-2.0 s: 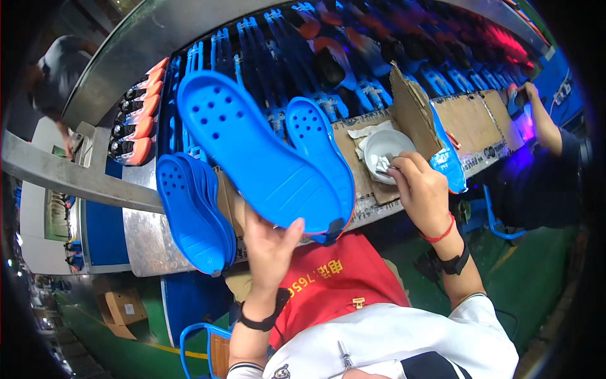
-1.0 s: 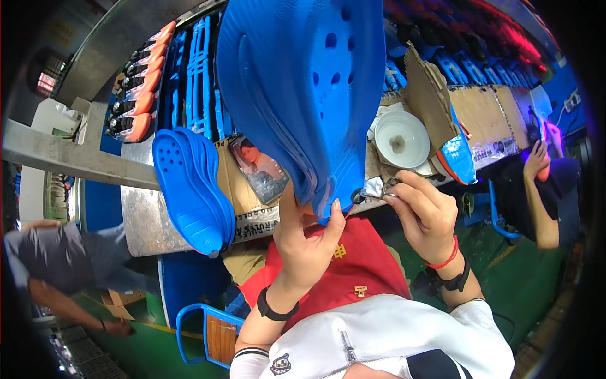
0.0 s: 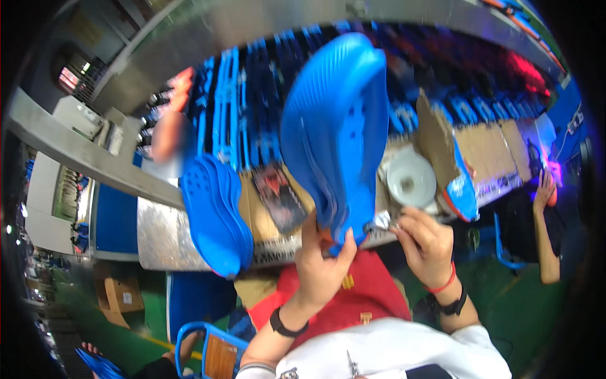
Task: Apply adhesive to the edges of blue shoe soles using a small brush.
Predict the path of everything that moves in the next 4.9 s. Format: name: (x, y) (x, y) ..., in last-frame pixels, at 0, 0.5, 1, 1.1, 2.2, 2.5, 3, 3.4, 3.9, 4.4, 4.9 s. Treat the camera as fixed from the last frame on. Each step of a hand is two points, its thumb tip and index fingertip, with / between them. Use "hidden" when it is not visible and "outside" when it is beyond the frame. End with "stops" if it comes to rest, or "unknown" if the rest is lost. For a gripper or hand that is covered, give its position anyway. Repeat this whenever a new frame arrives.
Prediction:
small white-tipped adhesive brush: (383, 221) (426, 211) (401, 185) (400, 183) (377, 233) (372, 235) (380, 231) (378, 231) (400, 223) (411, 205) (404, 183)
blue shoe sole: (341, 147) outside hidden hidden hidden hidden hidden hidden outside stops
blue shoe sole: (211, 218) (211, 218) (211, 218) (211, 218) (296, 145) (293, 145) (294, 144) (294, 144) (305, 135) outside outside
left hand: (348, 233)/(315, 203) outside (203, 238)/(183, 235) (200, 242)/(187, 243) (338, 237)/(297, 204) (338, 238)/(295, 208) (341, 240)/(299, 210) (341, 239)/(299, 210) (336, 223)/(291, 197) (194, 2)/(200, 3) (330, 226)/(319, 212)
right hand: (398, 229)/(402, 223) (436, 222)/(443, 217) (408, 193)/(412, 190) (405, 190)/(409, 187) (391, 241)/(396, 235) (386, 244)/(391, 237) (393, 239)/(399, 231) (390, 241)/(396, 233) (413, 231)/(418, 228) (424, 217)/(430, 213) (409, 187)/(412, 186)

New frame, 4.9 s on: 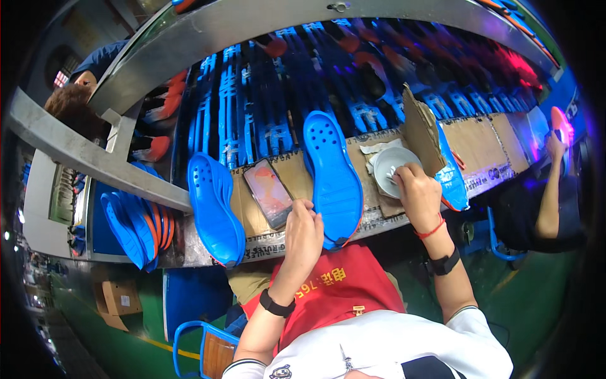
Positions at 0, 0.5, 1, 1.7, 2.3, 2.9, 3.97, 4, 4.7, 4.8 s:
small white-tipped adhesive brush: (392, 173) (390, 178) (381, 202) (358, 221) (369, 216) (372, 216) (383, 213) (382, 213) (390, 224) (387, 225)
blue shoe sole: (333, 178) (338, 175) (288, 148) (301, 134) (305, 140) (310, 123) outside stops
blue shoe sole: (214, 210) (214, 210) (214, 210) (214, 210) (214, 210) (214, 210) hidden hidden (204, 201) (204, 205)
left hand: (319, 217)/(307, 204) (325, 208)/(327, 193) (329, 221)/(303, 191) (336, 226)/(312, 201) (338, 230)/(311, 201) (341, 221)/(304, 194) (205, 224)/(190, 217) (206, 222)/(193, 215) (192, 228)/(196, 221) (200, 230)/(203, 224)
right hand: (398, 177)/(401, 176) (393, 180)/(396, 178) (394, 212)/(399, 206) (369, 231)/(374, 223) (381, 226)/(387, 217) (388, 226)/(392, 221) (386, 223)/(389, 214) (388, 224)/(391, 214) (399, 232)/(405, 227) (396, 234)/(401, 229)

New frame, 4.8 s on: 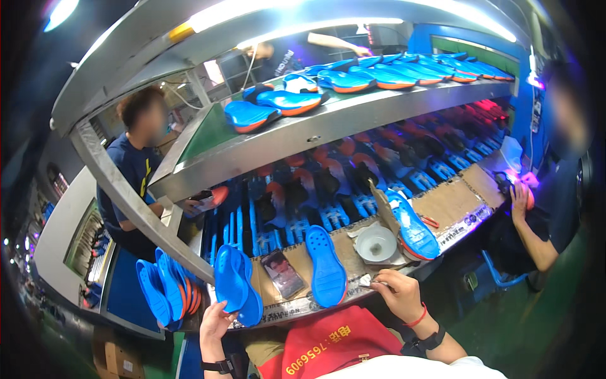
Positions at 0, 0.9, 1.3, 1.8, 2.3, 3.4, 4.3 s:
small white-tipped adhesive brush: (367, 280) (355, 286) (356, 289) (363, 288) (356, 288) (351, 292) (372, 241)
blue shoe sole: (230, 279) (276, 288) (288, 292) (306, 289) (309, 295) (293, 299) (282, 299)
left hand: (223, 302)/(226, 299) (293, 330)/(279, 310) (302, 336)/(286, 313) (315, 336)/(301, 312) (317, 346)/(306, 320) (303, 347)/(293, 325) (304, 339)/(290, 316)
right hand: (375, 286)/(379, 281) (367, 290)/(370, 286) (366, 293)/(368, 288) (373, 291)/(375, 286) (367, 289)/(370, 284) (359, 295)/(361, 289) (379, 244)/(380, 242)

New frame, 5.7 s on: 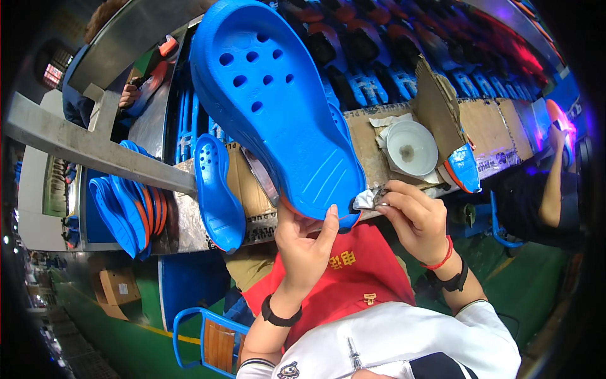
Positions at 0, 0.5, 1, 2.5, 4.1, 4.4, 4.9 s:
small white-tipped adhesive brush: (367, 199) (371, 196) (367, 199) (402, 151) (384, 192) (384, 195) (384, 186)
blue shoe sole: (282, 118) (279, 119) (294, 119) hidden hidden hidden hidden
blue shoe sole: hidden hidden hidden (339, 159) (311, 105) (310, 106) (318, 104)
left hand: (333, 208)/(309, 187) (335, 212)/(307, 187) (335, 206)/(307, 181) (326, 205)/(322, 179) (350, 201)/(328, 175) (351, 203)/(326, 173) (350, 198)/(329, 175)
right hand: (382, 211)/(386, 203) (385, 205)/(390, 195) (385, 206)/(388, 199) (405, 157)/(410, 154) (396, 202)/(402, 193) (397, 203)/(404, 196) (399, 196)/(405, 190)

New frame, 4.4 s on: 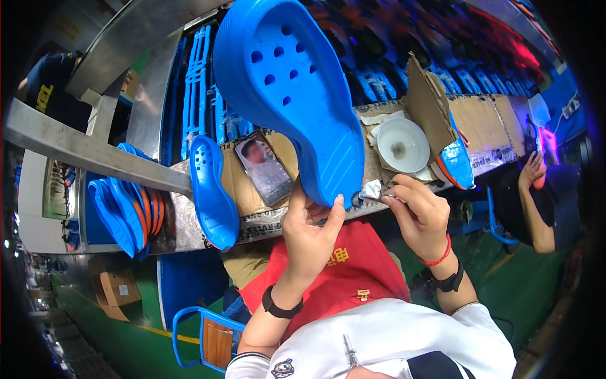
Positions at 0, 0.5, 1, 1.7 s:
small white-tipped adhesive brush: (373, 190) (373, 182) (430, 174) (399, 172)
blue shoe sole: (298, 104) (306, 102) outside hidden
left hand: (340, 200)/(315, 170) (339, 194)/(318, 172) outside (210, 229)/(186, 219)
right hand: (387, 199)/(393, 192) (388, 192)/(395, 186) (442, 187)/(448, 185) (412, 181)/(416, 175)

